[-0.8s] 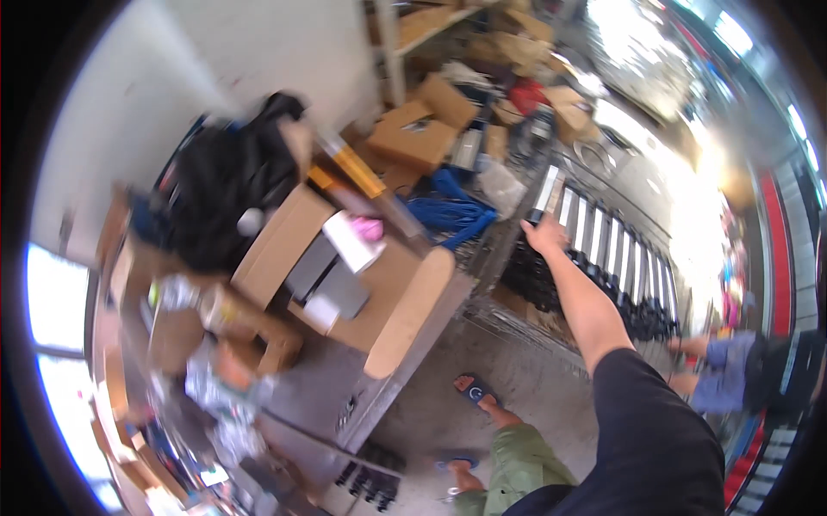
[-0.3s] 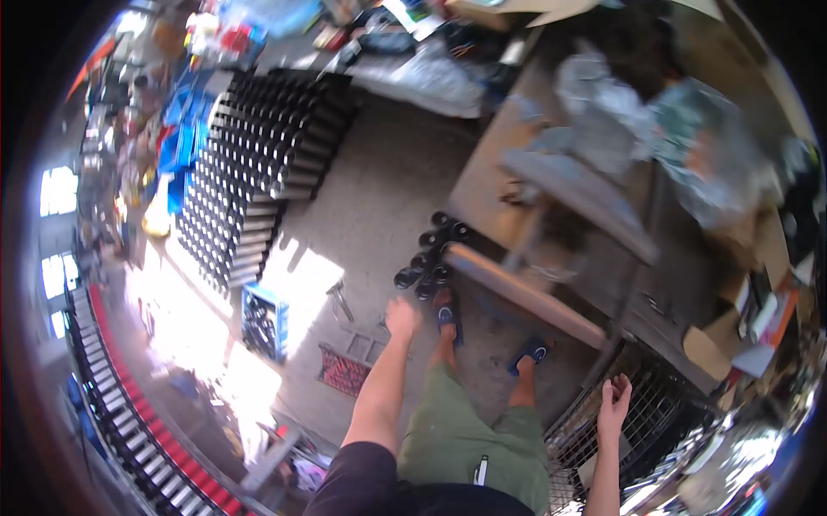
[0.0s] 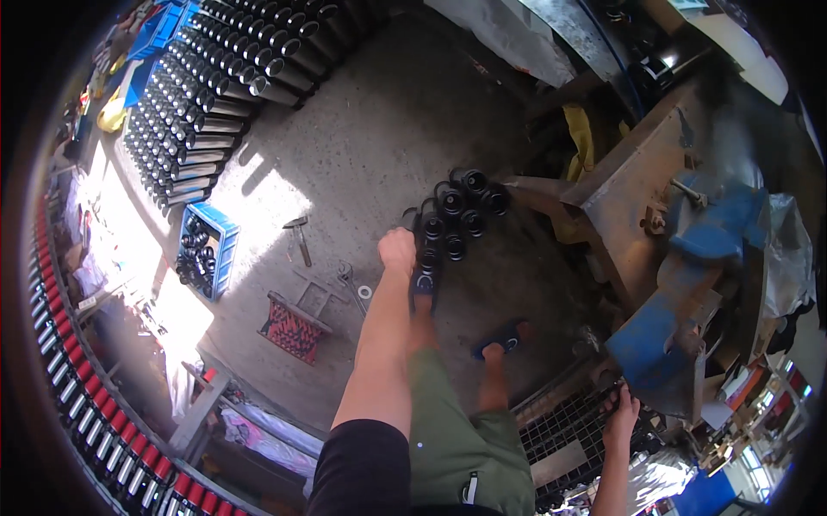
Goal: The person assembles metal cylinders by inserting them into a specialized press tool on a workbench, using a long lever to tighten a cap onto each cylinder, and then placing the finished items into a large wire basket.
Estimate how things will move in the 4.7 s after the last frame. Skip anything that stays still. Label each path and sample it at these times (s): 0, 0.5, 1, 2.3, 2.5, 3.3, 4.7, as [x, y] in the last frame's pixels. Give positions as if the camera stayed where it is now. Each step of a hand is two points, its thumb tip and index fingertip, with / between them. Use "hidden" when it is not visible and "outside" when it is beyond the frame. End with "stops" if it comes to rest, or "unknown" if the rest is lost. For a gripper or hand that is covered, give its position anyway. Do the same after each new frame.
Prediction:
steel cylinder with black end caps: [408, 230] [323, 481] hidden hidden hidden [780, 410] hidden
long dark metal lever bar: [674, 349] [671, 350] [673, 421] [742, 482] hidden [814, 252] hidden
left hand: [409, 253]/[402, 241] [349, 476]/[325, 437] unknown
right hand: [624, 387]/[619, 386] [602, 404]/[598, 405] [611, 455]/[596, 461] outside outside [797, 340]/[803, 325] unknown

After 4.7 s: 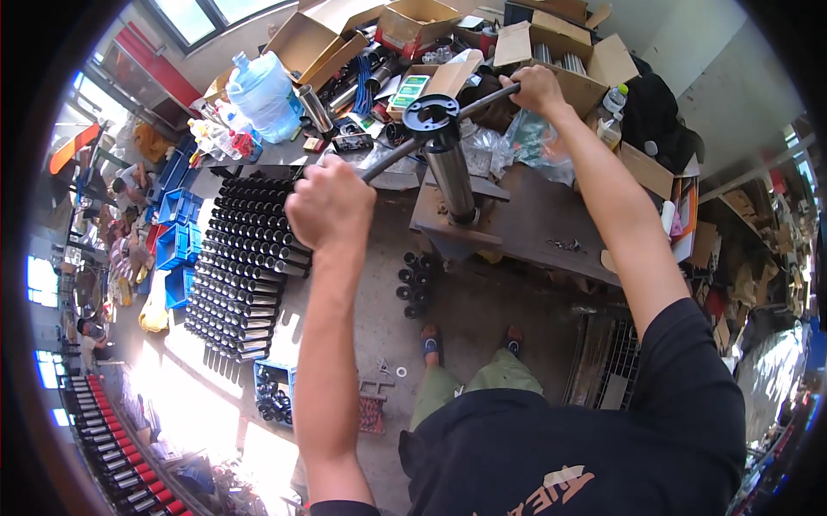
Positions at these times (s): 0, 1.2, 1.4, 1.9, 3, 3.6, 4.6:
steel cylinder with black end caps: [447, 161] [447, 161] [439, 163] [434, 191] [487, 218] [477, 243] [451, 158]
long dark metal lever bar: [420, 138] [474, 162] [502, 159] [607, 231] [555, 270] [548, 253] [553, 148]
left hand: [355, 163]/[339, 174] [365, 83]/[345, 73] [430, 199]/[444, 167] [412, 228]/[394, 185] [449, 194]/[506, 213] [450, 225]/[492, 233] [441, 144]/[465, 168]
right hand: [506, 80]/[516, 83] [552, 221]/[558, 222] [550, 201]/[550, 199] [630, 305]/[633, 314] [556, 324]/[555, 337] [573, 328]/[581, 345] [643, 155]/[644, 171]

